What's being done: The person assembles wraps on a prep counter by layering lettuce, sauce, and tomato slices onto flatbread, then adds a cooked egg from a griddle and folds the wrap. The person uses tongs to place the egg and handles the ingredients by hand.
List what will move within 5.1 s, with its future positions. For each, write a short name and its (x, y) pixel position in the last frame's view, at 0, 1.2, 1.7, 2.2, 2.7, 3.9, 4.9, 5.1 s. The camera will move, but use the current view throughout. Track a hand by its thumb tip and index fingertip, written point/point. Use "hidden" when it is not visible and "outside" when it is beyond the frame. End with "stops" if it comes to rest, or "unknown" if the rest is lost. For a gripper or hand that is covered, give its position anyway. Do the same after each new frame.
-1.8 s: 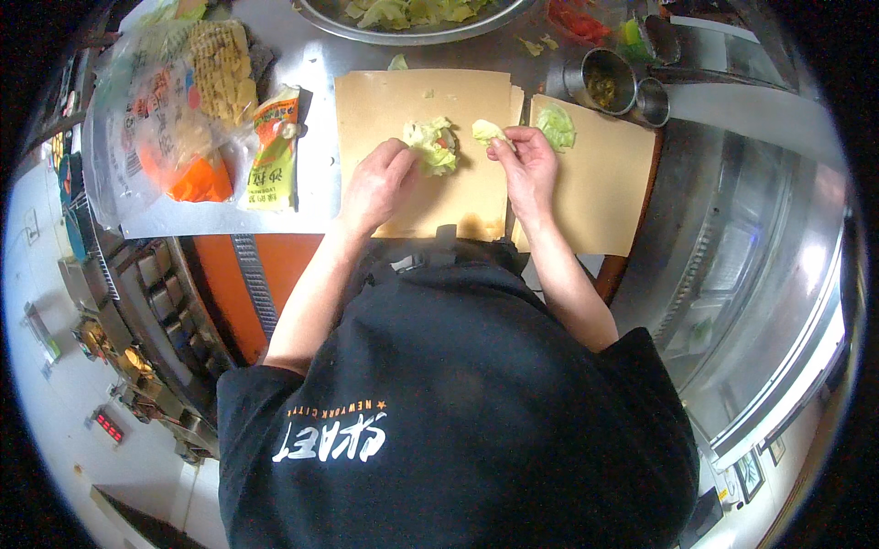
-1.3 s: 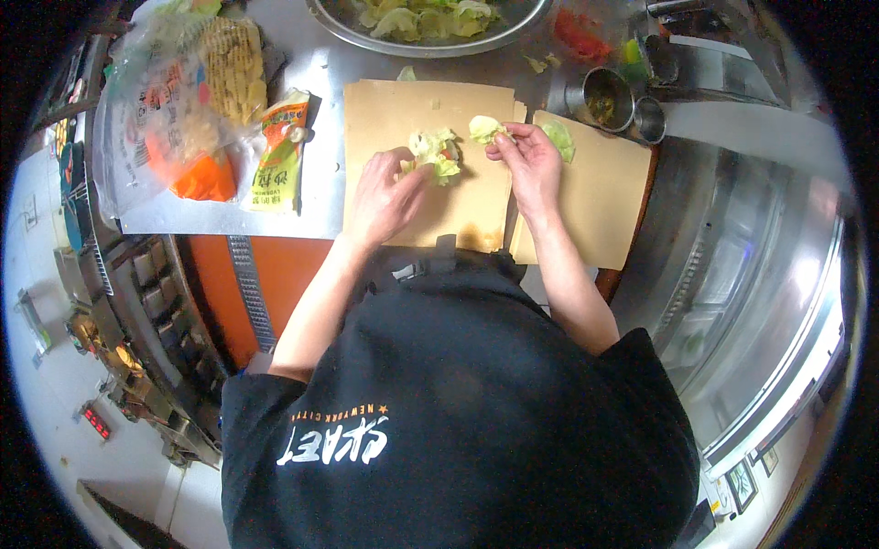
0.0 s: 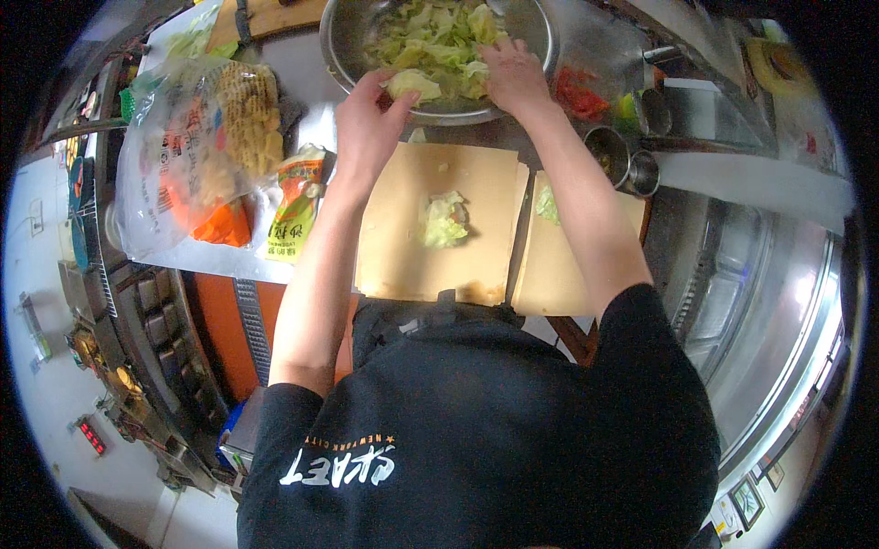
large pale green lettuce leaf: hidden (494, 36) (503, 64) (446, 234) (441, 220) stops
light green lettuce piece: (412, 85) (431, 64) hidden hidden hidden hidden hidden hidden
left hand: (410, 94)/(398, 85) (447, 78)/(442, 71) (451, 68)/(450, 79) (444, 252)/(444, 240) (417, 220)/(403, 209) (422, 224)/(409, 211) (419, 232)/(415, 218) (420, 233)/(416, 220)
right hand: (483, 68)/(478, 48) (490, 57)/(490, 50) (509, 83)/(510, 64) (462, 225)/(460, 192) (460, 218)/(464, 218) (459, 216)/(467, 203) (441, 237)/(450, 208) (434, 242)/(443, 213)

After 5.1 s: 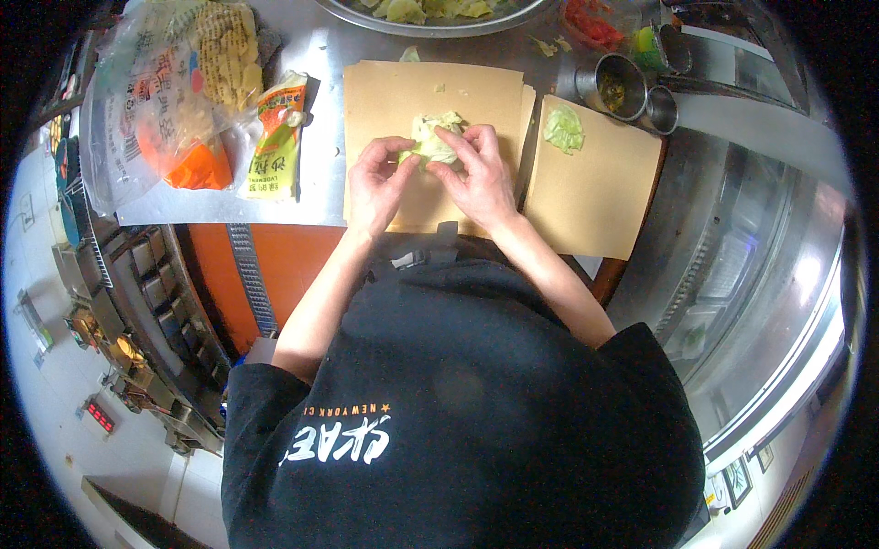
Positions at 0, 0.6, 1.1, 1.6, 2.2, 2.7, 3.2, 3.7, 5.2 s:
large pale green lettuce leaf: (435, 143) (442, 155) (435, 186) (432, 147) (434, 150) (433, 145) (431, 150) (430, 151) (436, 146)
left hand: (415, 159)/(409, 145) (435, 166)/(432, 149) (420, 190)/(425, 192) (412, 148)/(408, 139) (417, 158)/(416, 148) (423, 152)/(420, 136) (403, 153)/(416, 142) (401, 153)/(406, 143) (423, 163)/(416, 135)
right hand: (430, 169)/(440, 136) (444, 158)/(447, 141) (449, 175)/(442, 167) (449, 147)/(457, 143) (455, 147)/(456, 140) (452, 156)/(449, 141) (456, 143)/(455, 130) (449, 144)/(455, 139) (447, 139)/(455, 123)

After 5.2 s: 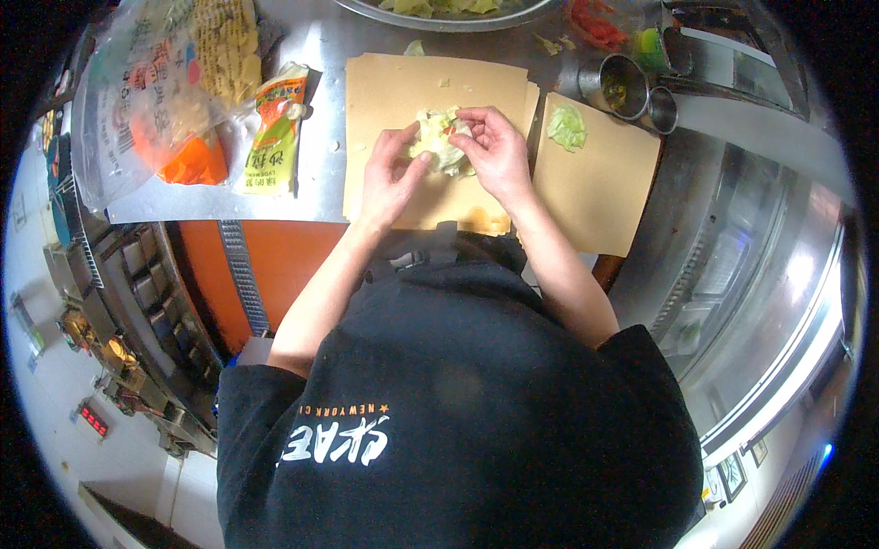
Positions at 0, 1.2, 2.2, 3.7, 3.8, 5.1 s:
left hand: (425, 158)/(418, 130) (380, 157)/(371, 140) (317, 192)/(313, 183) (331, 198)/(332, 192) (331, 197)/(332, 191) (339, 191)/(342, 186)
right hand: (450, 135)/(458, 118) (487, 165)/(495, 161) (602, 33)/(604, 29) (562, 24)/(577, 15) (563, 21)/(578, 13) (587, 5)/(589, 2)

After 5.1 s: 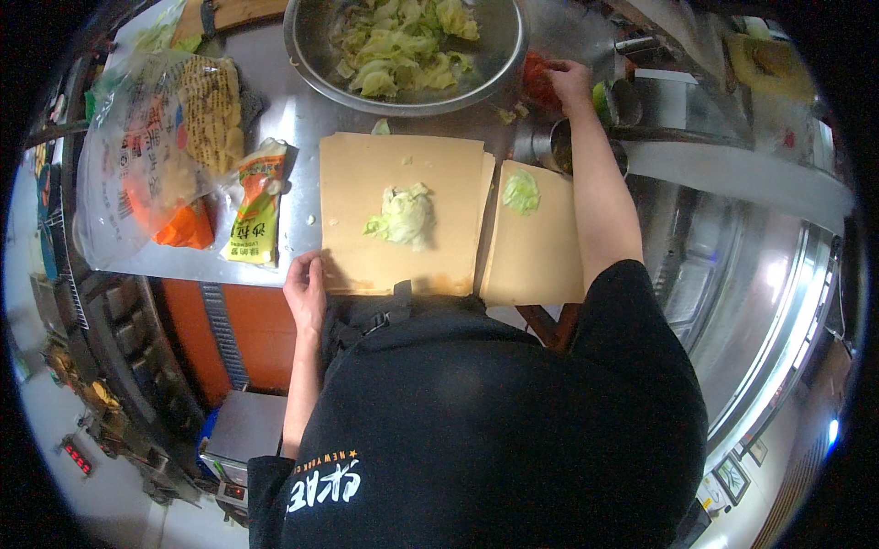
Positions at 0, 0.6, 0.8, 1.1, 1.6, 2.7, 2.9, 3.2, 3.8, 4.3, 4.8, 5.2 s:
red tomato slice: (540, 74) (400, 237) (402, 228) (400, 227) (407, 226) stops
left hand: (316, 259)/(318, 254) (380, 247)/(371, 226) (388, 242)/(380, 219) (387, 231)/(371, 208) (376, 234)/(360, 229) (305, 295)/(301, 296) (296, 334)/(292, 339) (309, 332)/(312, 336) (329, 329)/(331, 331) (317, 321)/(321, 324) stops
right hand: (542, 65)/(545, 61) (418, 212)/(411, 191) (413, 210)/(414, 193) (410, 207)/(410, 192) (445, 201)/(445, 194) (462, 202)/(450, 198) (490, 151)/(481, 141) unknown

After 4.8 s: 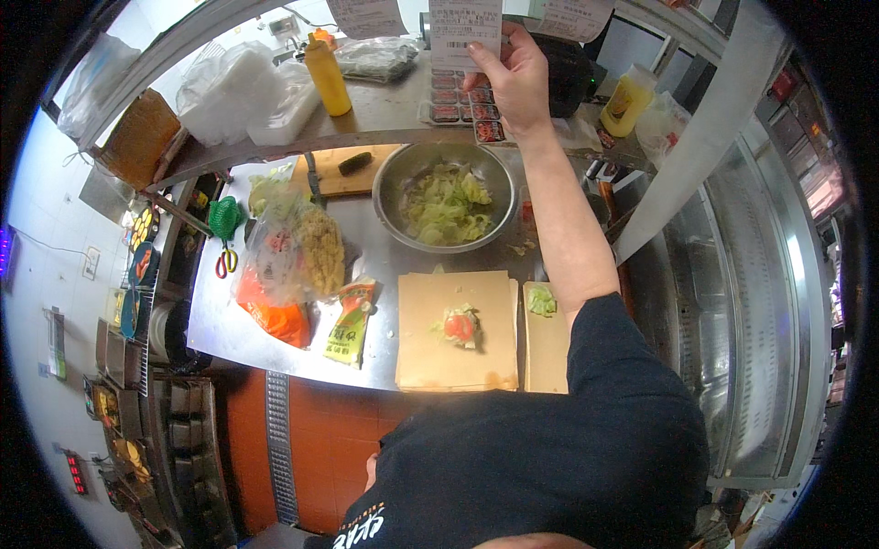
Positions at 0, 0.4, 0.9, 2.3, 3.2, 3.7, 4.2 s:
left hand: (381, 449)/(385, 455) (383, 451)/(388, 457) (398, 478)/(402, 480) (380, 513)/(382, 507) (365, 518)/(367, 512) stops
right hand: (472, 46)/(474, 32) (474, 44)/(475, 30) (494, 101)/(497, 102) outside outside stops

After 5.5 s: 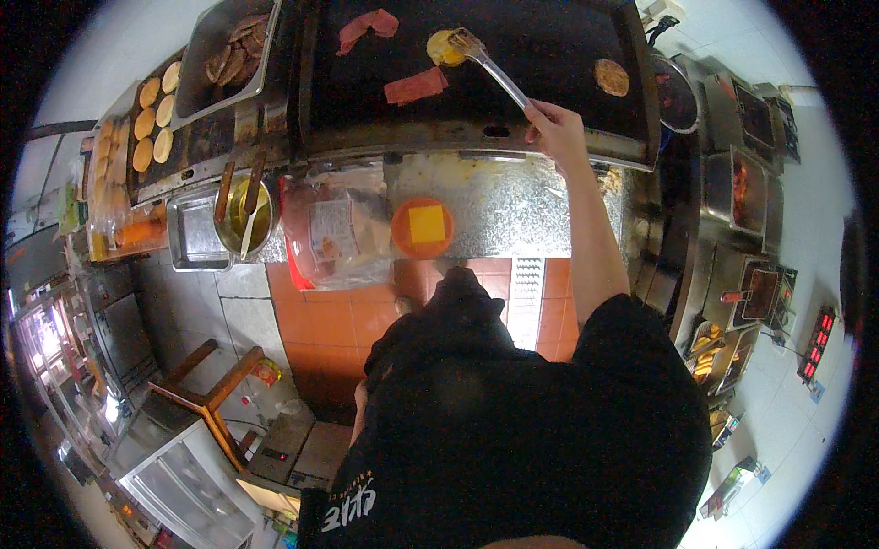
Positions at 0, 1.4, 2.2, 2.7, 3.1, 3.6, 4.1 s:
metal tongs: (497, 74) hidden (295, 509) (306, 503) stops
fried egg: (446, 48) hidden (310, 521) (322, 512) stops
left hand: (373, 378)/(375, 376) (402, 411)/(404, 409) (331, 508)/(341, 509) (327, 501)/(335, 504) stops
right hand: (529, 108)/(528, 101) (282, 227)/(288, 203) (287, 502)/(292, 498) (298, 498)/(300, 494) stops

